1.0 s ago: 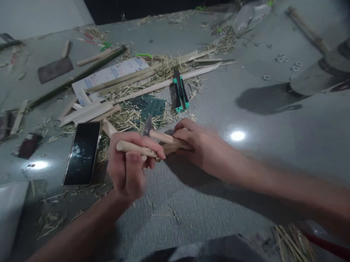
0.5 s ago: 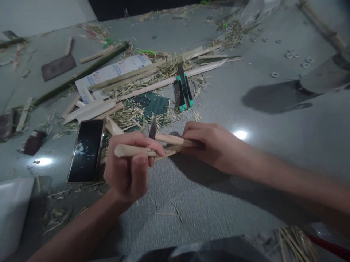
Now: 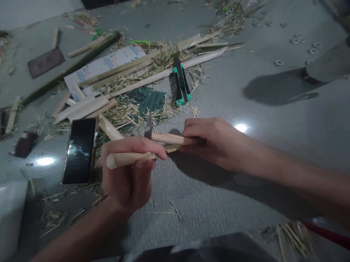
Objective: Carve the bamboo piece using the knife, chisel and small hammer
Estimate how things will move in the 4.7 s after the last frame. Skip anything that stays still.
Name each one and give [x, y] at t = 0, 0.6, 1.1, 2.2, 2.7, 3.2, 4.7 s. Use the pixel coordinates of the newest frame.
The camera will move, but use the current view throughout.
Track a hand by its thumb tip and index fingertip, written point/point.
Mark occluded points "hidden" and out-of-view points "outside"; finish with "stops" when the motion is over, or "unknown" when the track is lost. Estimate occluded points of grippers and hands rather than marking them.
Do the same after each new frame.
small wooden-handled hammer: [183, 140] [184, 139] [184, 138] [189, 134] [192, 133] [203, 122] [200, 144]
wooden-handled chisel: [137, 158] [131, 154] [133, 154] [125, 138] [109, 135] [140, 146] [152, 148]
short flat carved bamboo piece: [171, 149] [170, 148] [171, 149] [165, 153] [163, 152] [172, 162] [173, 161]
left hand: [150, 159]/[147, 155] [141, 154]/[144, 149] [144, 153]/[150, 152] [135, 136]/[146, 142] [119, 124]/[132, 134] [156, 145]/[161, 155] [161, 144]/[170, 154]
right hand: [180, 148]/[191, 153] [180, 147]/[195, 150] [180, 147]/[198, 149] [190, 147]/[196, 146] [190, 150]/[200, 146] [188, 125]/[200, 133] [182, 139]/[187, 150]

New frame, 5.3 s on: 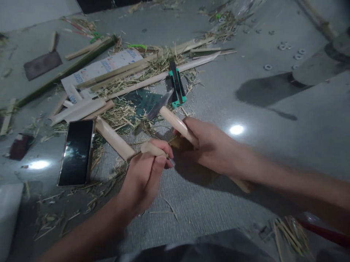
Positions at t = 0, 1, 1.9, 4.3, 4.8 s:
small wooden-handled hammer: [189, 135] [200, 140] [191, 145] [181, 145] [171, 119]
wooden-handled chisel: [156, 151] [120, 196] [73, 135] [172, 112] [177, 128]
short flat carved bamboo piece: [178, 144] [173, 156] [158, 155] [167, 157] [169, 156]
left hand: [163, 153]/[171, 160] [157, 175]/[157, 168] [99, 133]/[128, 132] [189, 137]/[189, 113] unknown
right hand: [183, 152]/[183, 140] [176, 139]/[184, 133] [166, 158]/[177, 143] [171, 161]/[171, 148] [173, 161]/[180, 150]

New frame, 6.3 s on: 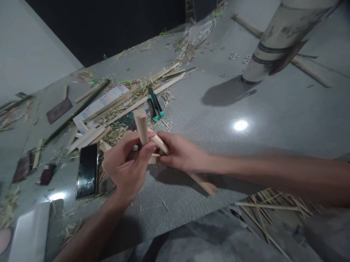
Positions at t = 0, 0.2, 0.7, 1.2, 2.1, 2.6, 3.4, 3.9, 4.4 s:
small wooden-handled hammer: [163, 147] [164, 151] [163, 151] [164, 151] [163, 151] [162, 152] [166, 152] [226, 112] hidden
wooden-handled chisel: [144, 133] [151, 132] [149, 132] [158, 138] [152, 144] [152, 145] [158, 147] [160, 147] [161, 147]
left hand: [155, 140]/[155, 136] [159, 141]/[157, 138] [155, 140]/[156, 140] [164, 146]/[164, 144] [163, 152]/[164, 147] [165, 154]/[165, 153] [167, 154]/[163, 159] [165, 156]/[161, 162] [166, 155]/[160, 163]
right hand: [160, 160]/[154, 150] [159, 162]/[151, 152] [159, 164]/[150, 152] [158, 163]/[154, 154] [159, 164]/[156, 154] [159, 164]/[157, 155] [163, 166]/[161, 157] [222, 124]/[215, 130] unknown

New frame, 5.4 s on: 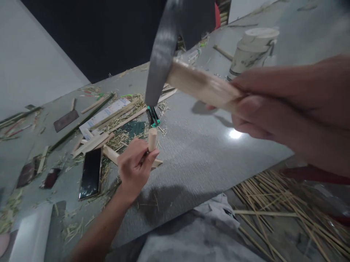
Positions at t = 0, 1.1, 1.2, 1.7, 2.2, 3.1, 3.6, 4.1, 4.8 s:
small wooden-handled hammer: hidden [203, 118] [212, 100] [215, 89] [210, 96] [186, 116] [156, 152] [159, 145] [164, 143]
wooden-handled chisel: [153, 143] [150, 144] [151, 143] [153, 143] [153, 142] [117, 132] [94, 137] [102, 136] [103, 136]
short flat carved bamboo piece: [155, 164] [155, 164] [155, 164] [155, 164] [155, 164] [144, 161] [135, 165] [138, 160] [140, 157]
left hand: [155, 148]/[153, 157] [153, 149]/[152, 157] [154, 149]/[153, 158] [156, 148]/[153, 158] [156, 148]/[153, 157] [126, 136]/[134, 145] [104, 140]/[121, 147] [111, 136]/[125, 143] [119, 136]/[127, 144]

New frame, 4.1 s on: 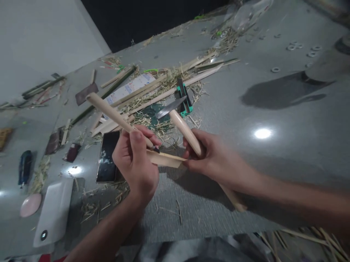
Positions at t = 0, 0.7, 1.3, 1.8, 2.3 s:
small wooden-handled hammer: [194, 143] [201, 141] [199, 143] [200, 143] [202, 142]
wooden-handled chisel: [123, 123] [125, 125] [115, 120] [112, 117] [129, 125]
left hand: [137, 126]/[152, 137] [148, 128]/[156, 139] [142, 115]/[140, 122] [131, 115]/[137, 117] [150, 127]/[155, 127]

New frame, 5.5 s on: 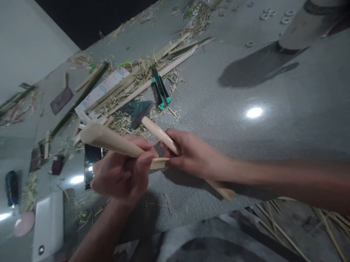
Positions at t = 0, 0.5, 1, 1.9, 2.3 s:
wooden-handled chisel: hidden hidden [140, 144] [163, 150] [162, 149]
right hand: [169, 161]/[167, 155] [169, 161]/[167, 155] [168, 162]/[166, 154] [166, 165]/[160, 156] [164, 168]/[164, 157]

